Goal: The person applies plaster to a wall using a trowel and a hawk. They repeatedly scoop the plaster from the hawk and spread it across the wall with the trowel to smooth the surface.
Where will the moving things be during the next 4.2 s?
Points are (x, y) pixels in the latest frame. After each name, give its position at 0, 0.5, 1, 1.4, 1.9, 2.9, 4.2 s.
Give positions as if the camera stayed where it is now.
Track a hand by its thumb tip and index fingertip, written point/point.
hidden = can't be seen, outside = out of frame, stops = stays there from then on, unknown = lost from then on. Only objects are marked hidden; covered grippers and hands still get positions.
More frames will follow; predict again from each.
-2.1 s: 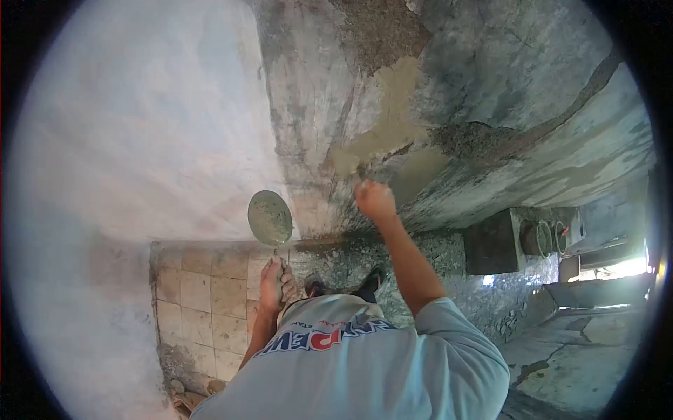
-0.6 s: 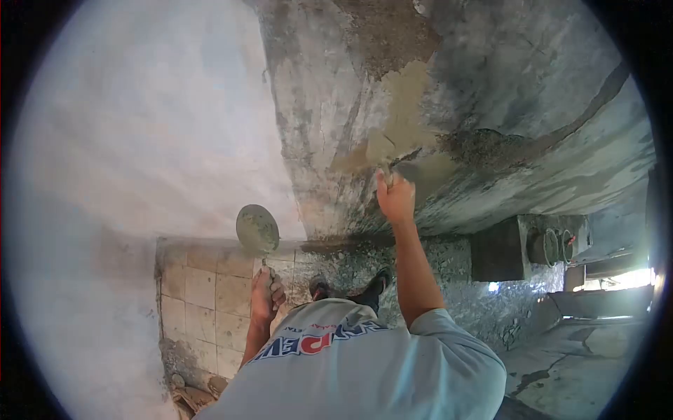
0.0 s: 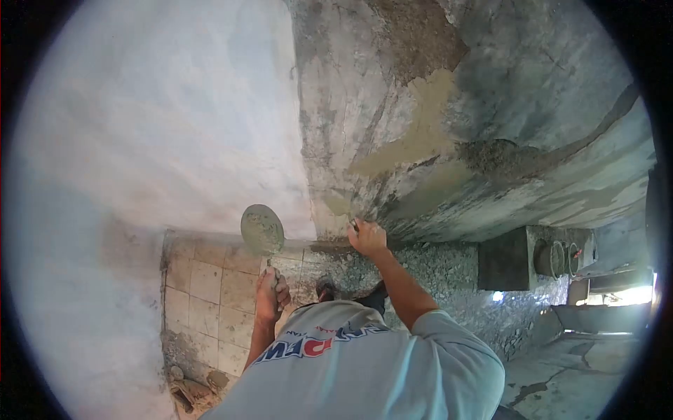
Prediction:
round-bladed trowel (plaster hawk): (263, 232) (282, 224) (289, 219) (285, 222) (267, 233) (268, 231) (269, 238)
small pointed trowel: (340, 205) (367, 174) (414, 156) (396, 164) (342, 192) (361, 177) (355, 179)
left hand: (270, 268)/(276, 278) (285, 259)/(291, 269) (294, 255)/(298, 264) (289, 257)/(294, 267) (275, 268)/(280, 276) (276, 266)/(281, 276) (277, 273)/(282, 283)
right hand: (350, 227)/(358, 222) (375, 198)/(383, 190) (420, 183)/(427, 174) (400, 191)/(397, 188) (351, 210)/(355, 203) (362, 194)/(366, 194) (372, 193)/(368, 171)

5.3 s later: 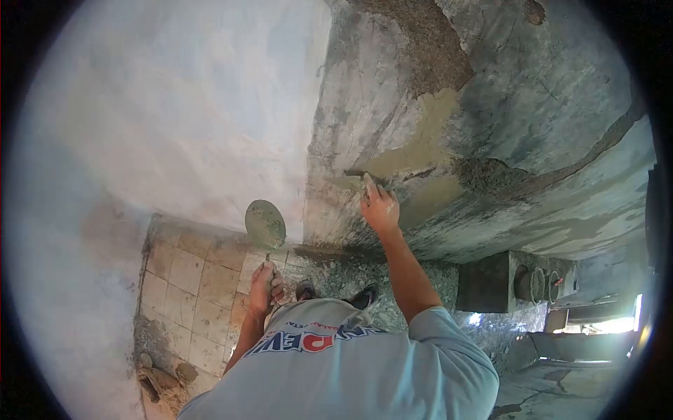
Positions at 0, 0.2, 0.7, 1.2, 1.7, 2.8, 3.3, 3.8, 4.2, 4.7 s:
round-bladed trowel (plaster hawk): (266, 227) (265, 227) (268, 228) (263, 229) (278, 221) (294, 220) (308, 219) (316, 226) (318, 225) (306, 228)
small pointed trowel: (353, 183) (353, 182) (354, 180) (357, 195) (371, 178) (409, 170) (373, 212) (355, 227) (362, 216) (386, 181)
left hand: (269, 263)/(272, 273) (269, 263)/(272, 272) (271, 263)/(274, 272) (268, 263)/(271, 272) (279, 257)/(281, 266) (291, 255)/(292, 265) (299, 256)/(301, 268) (302, 263)/(304, 273) (304, 262)/(303, 271) (295, 265)/(296, 273)
right hand: (366, 196)/(367, 174) (366, 198)/(366, 174) (364, 195)/(370, 185) (361, 218)/(367, 209) (380, 201)/(386, 195) (415, 194)/(421, 188) (381, 231)/(386, 226) (375, 243)/(378, 237) (373, 237)/(378, 232) (395, 203)/(400, 199)

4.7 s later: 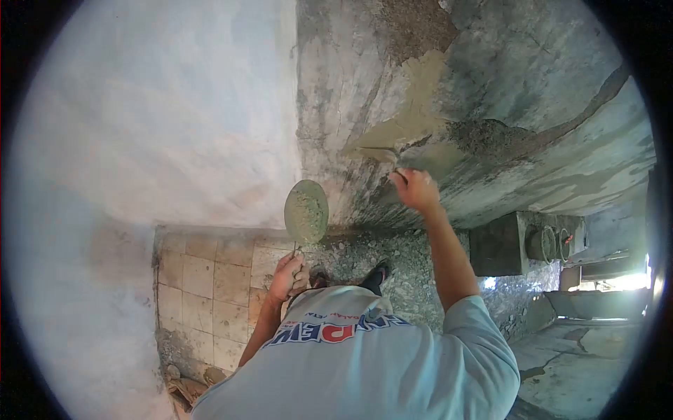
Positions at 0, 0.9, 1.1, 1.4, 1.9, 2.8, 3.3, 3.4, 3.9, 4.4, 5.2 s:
round-bladed trowel (plaster hawk): (306, 215) (298, 216) (291, 216) (296, 212) (289, 216) (289, 213) (305, 207) (306, 207) (286, 222) (294, 220) (319, 214)
small pointed trowel: (382, 155) (384, 147) (412, 141) (360, 159) (406, 139) (359, 159) (431, 130) (425, 132) (367, 148) (359, 155) (385, 197)
left hand: (301, 255)/(303, 263) (293, 254)/(296, 262) (288, 254)/(291, 260) (292, 251)/(295, 258) (287, 252)/(292, 261) (289, 254)/(291, 263) (300, 247)/(302, 257) (301, 246)/(302, 257) (288, 262)/(289, 271) (294, 261)/(295, 269) (308, 253)/(308, 263)
right hand: (394, 176)/(399, 172) (396, 168)/(400, 165) (414, 169)/(419, 168) (371, 177)/(376, 175) (415, 165)/(416, 166) (369, 180)/(376, 176) (434, 159)/(436, 157) (431, 161)/(432, 156) (377, 170)/(381, 164) (373, 172)/(378, 171) (391, 219)/(396, 211)

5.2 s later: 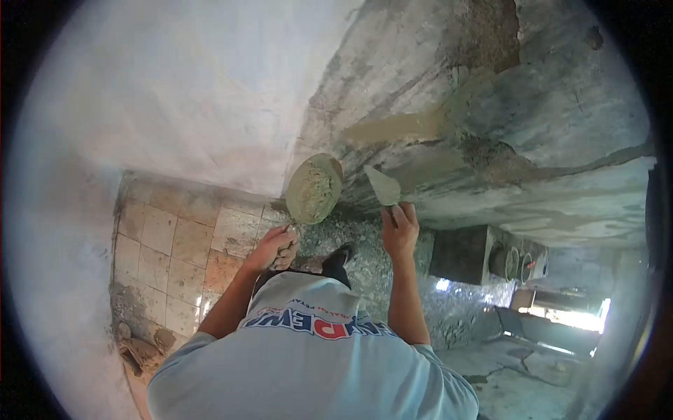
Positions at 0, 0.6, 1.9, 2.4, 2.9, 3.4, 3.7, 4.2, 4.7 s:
round-bladed trowel (plaster hawk): (313, 191) (330, 184) (393, 174) (394, 171) (390, 175) (363, 178) (349, 181) (344, 174) (342, 181)
small pointed trowel: (385, 188) (358, 227) (398, 220) (406, 207) (409, 197) (431, 141) (424, 133) (418, 131) (424, 163)
left hand: (294, 231)/(292, 241) (306, 221)/(306, 235) (369, 215)/(367, 223) (373, 219)/(369, 226) (373, 221)/(368, 229) (349, 230)/(346, 234) (339, 234)/(335, 237) (335, 227)/(331, 230) (333, 231)/(330, 234)
right hand: (386, 211)/(392, 205) (365, 249)/(370, 243) (408, 237)/(414, 230) (415, 226)/(421, 218) (422, 212)/(427, 202) (433, 171)/(436, 167) (418, 161)/(416, 157) (410, 157)/(418, 157) (418, 184)/(420, 181)

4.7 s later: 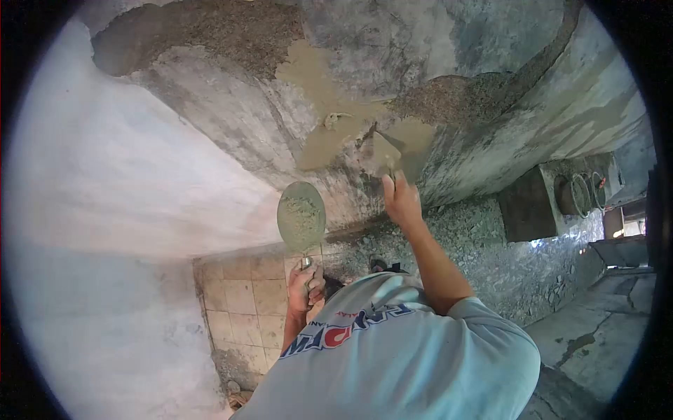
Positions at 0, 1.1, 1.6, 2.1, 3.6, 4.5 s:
small pointed trowel: (385, 153) (368, 155) (359, 139) (339, 141) (354, 131) (340, 130)
right hand: (387, 179)/(394, 174) (367, 193)/(378, 181) (361, 167)/(375, 174) (343, 171)/(360, 168) (354, 165)/(364, 168) (356, 163)/(363, 148)

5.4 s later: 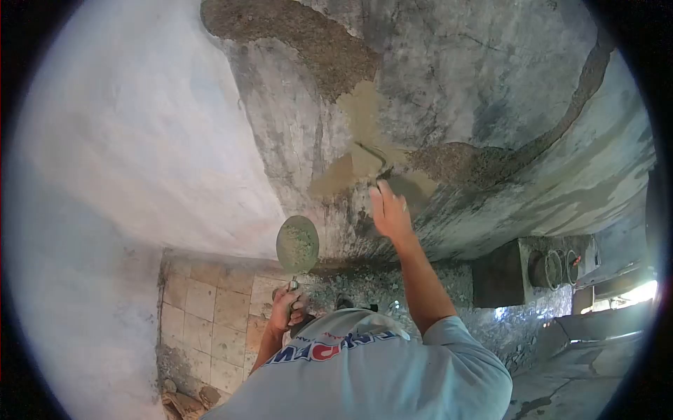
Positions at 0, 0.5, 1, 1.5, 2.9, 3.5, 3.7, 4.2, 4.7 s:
small pointed trowel: (366, 164) (352, 188) (351, 170) (375, 161) (373, 196) (354, 170) (350, 185) (362, 182) (378, 161)
right hand: (372, 194)/(379, 181) (360, 212)/(366, 200) (358, 192)/(364, 182) (384, 191)/(389, 181) (382, 215)/(386, 207) (360, 195)/(361, 189) (359, 212)/(360, 203) (365, 206)/(363, 202) (378, 187)/(381, 192)

